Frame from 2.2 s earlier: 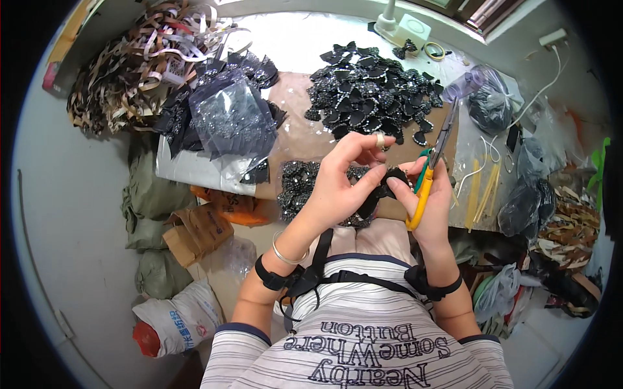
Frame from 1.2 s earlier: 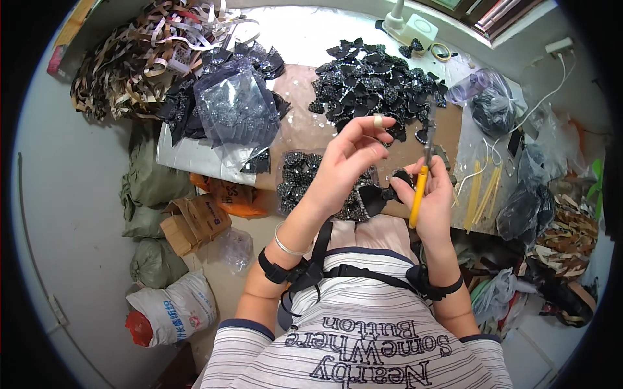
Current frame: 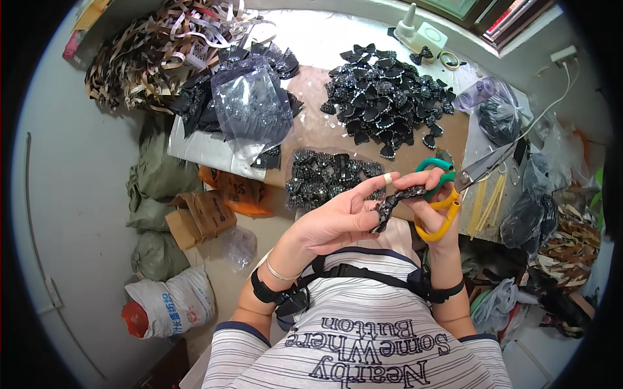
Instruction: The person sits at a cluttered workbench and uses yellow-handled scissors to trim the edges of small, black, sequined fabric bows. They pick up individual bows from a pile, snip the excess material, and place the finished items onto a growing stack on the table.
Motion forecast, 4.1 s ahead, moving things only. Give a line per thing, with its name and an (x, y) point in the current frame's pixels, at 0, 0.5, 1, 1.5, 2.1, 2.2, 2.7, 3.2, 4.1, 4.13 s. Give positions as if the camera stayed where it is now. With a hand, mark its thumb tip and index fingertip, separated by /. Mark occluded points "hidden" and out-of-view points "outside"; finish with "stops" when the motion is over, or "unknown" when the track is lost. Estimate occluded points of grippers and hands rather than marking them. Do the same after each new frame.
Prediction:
yellow and green handled scissors: (458, 185) (454, 188) (448, 174) (440, 158) (445, 156) (448, 157) (441, 149) (450, 182) (410, 203) (408, 204)
black sequined bow: (395, 201) (386, 209) (376, 196) (379, 184) (393, 183) (398, 182) (397, 147) hidden hidden hidden
left hand: (381, 219)/(395, 180) (385, 243)/(387, 174) (387, 224)/(375, 167) (386, 215)/(360, 154) (394, 192)/(389, 171) (398, 191)/(394, 172) (396, 148)/(397, 140) (354, 154)/(353, 154) (337, 178)/(335, 164) (335, 180)/(334, 165)
right hand: (405, 199)/(429, 187) (402, 207)/(425, 192) (406, 192)/(420, 174) (404, 184)/(415, 169) (410, 190)/(425, 166) (410, 190)/(428, 165) (423, 170)/(432, 161) (432, 192)/(438, 191) (397, 215)/(403, 216) (397, 218)/(402, 218)

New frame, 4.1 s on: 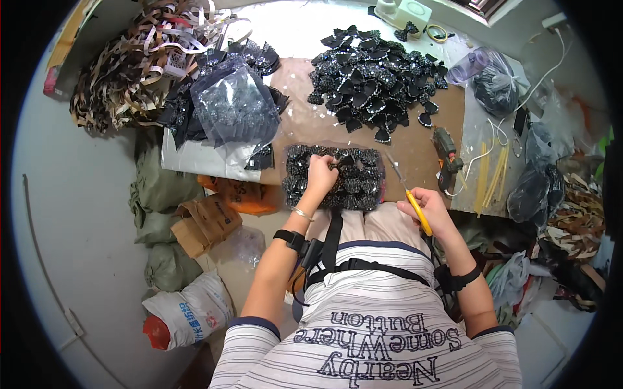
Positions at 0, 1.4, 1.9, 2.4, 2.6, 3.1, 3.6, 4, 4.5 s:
yellow and green handled scissors: (409, 192) (402, 194) (404, 198) (412, 202) (407, 200) (408, 197) (407, 195) (415, 186) (432, 191)
black sequined bow: (340, 162) (357, 170) (370, 162) (357, 155) (364, 153) (369, 156) (373, 157) (385, 147) hidden
left hand: (332, 171)/(329, 156) (353, 183)/(356, 171) (362, 172)/(366, 160) (348, 163)/(353, 153) (354, 162)/(357, 151) (358, 163)/(366, 155) (364, 168)/(372, 156) (376, 155)/(381, 144) (349, 155)/(341, 156)
right hand: (398, 208)/(404, 207) (407, 207)/(420, 197) (402, 218)/(410, 214) (410, 218)/(419, 220) (405, 218)/(415, 225) (408, 214)/(422, 227) (411, 213)/(423, 228) (418, 207)/(431, 221) (425, 209)/(433, 224)

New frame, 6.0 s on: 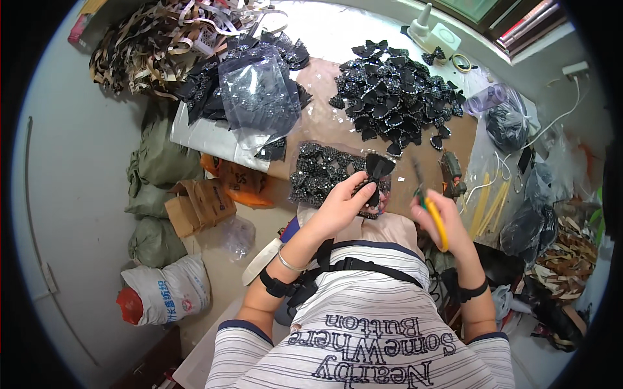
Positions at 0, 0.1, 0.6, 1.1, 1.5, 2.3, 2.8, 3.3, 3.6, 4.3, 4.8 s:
yellow and green handled scissors: (425, 197) (417, 208) (420, 206) (424, 209) (428, 219) (429, 212) (460, 207) (435, 210) (405, 209) (411, 212) (415, 214)
black sequined bow: (375, 179) (375, 179) (377, 184) (383, 181) (383, 180) (389, 178) hidden hidden hidden hidden hidden
black sequined bow: hidden hidden hidden hidden hidden hidden hidden (362, 172) (367, 182) (366, 194) (371, 190)
left hand: (374, 185)/(383, 185) (375, 188)/(384, 186) (373, 188)/(386, 188) (378, 193)/(387, 187) (376, 194)/(381, 175) (376, 186)/(387, 177) (385, 146)/(373, 151) (362, 172)/(361, 170) (356, 177)/(383, 180) (356, 195)/(383, 192) (361, 194)/(387, 192)
right hand: (413, 210)/(418, 209) (413, 220)/(427, 217) (422, 220)/(435, 206) (420, 220)/(435, 216) (428, 238)/(439, 233) (429, 229)/(445, 238) (452, 224)/(456, 238) (427, 227)/(428, 234) (407, 225)/(418, 220) (418, 226)/(431, 214) (417, 228)/(433, 222)

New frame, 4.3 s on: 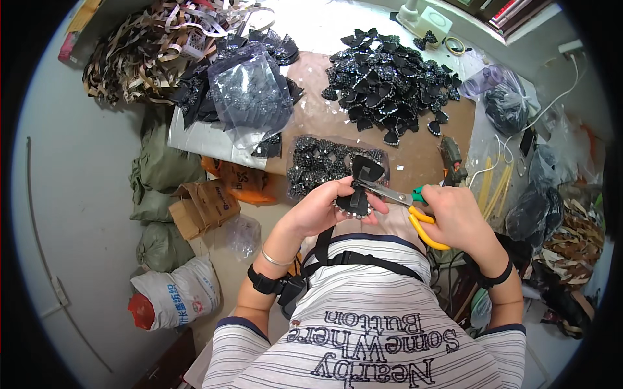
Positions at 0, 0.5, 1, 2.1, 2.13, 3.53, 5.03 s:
yellow and green handled scissors: (409, 202) (413, 204) (417, 216) (441, 193) (451, 190) (422, 190) (416, 135)
black sequined bow: (360, 186) (365, 182) (367, 182) (380, 137) (386, 119) hidden hidden
left hand: (350, 187)/(378, 182) (354, 187)/(381, 182) (360, 186)/(387, 175) (378, 137)/(401, 132) (385, 117)/(403, 113) (355, 165)/(346, 158) (304, 158)/(317, 147)
right hand: (417, 216)/(430, 203) (415, 218)/(432, 211) (420, 237)/(431, 233) (439, 217)/(449, 227) (444, 214)/(452, 225) (412, 207)/(417, 215) (381, 165)/(395, 148)

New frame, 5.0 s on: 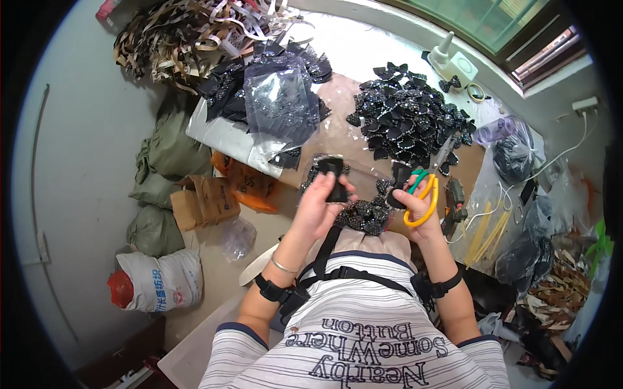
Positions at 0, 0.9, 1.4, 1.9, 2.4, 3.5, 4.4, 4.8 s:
yellow and green handled scissors: (431, 173) (414, 212) (418, 216) (426, 237) (427, 235) (454, 220) (411, 218) (416, 223)
black sequined bow: (333, 180) (371, 194) (381, 199) (384, 196) (384, 198) (401, 109) hidden hidden
black sequined bow: (399, 185) hidden hidden hidden hidden (381, 181) (385, 186) (383, 197)
left hand: (329, 175)/(342, 167) (366, 203)/(381, 180) (374, 208)/(391, 188) (373, 209)/(395, 182) (373, 212)/(400, 187) (403, 123)/(397, 117) (381, 192)/(385, 177) (378, 198)/(390, 191)
right hand: (396, 195)/(411, 182) (419, 228)/(430, 215) (421, 230)/(434, 218) (427, 256)/(439, 249) (428, 256)/(438, 263) (444, 239)/(452, 251) (413, 231)/(423, 227) (419, 234)/(429, 227)

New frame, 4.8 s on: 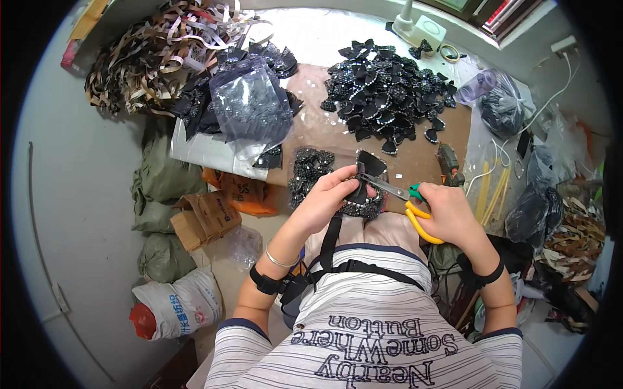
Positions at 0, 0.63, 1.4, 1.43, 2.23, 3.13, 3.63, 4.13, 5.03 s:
yellow and green handled scissors: (407, 198) (408, 209) (414, 219) (415, 218) (443, 176) (471, 175) (446, 129) (427, 119) (425, 104)
black sequined bow: (363, 179) (364, 184) (366, 183) (366, 181) (409, 146) (436, 148) (421, 139) (403, 139) (390, 124)
left hand: (358, 181)/(371, 171) (359, 191)/(371, 179) (351, 188)/(366, 166) (350, 188)/(366, 166) (354, 149)/(356, 142) (418, 147)/(425, 151) (413, 144)/(419, 125) (394, 136)/(394, 127) (388, 143)/(383, 122)
right hand: (412, 210)/(422, 200) (410, 222)/(423, 218) (418, 241)/(428, 243) (419, 241)/(430, 243) (427, 190)/(429, 190) (452, 177)/(456, 173) (422, 148)/(432, 134) (404, 150)/(409, 128) (396, 131)/(408, 115)

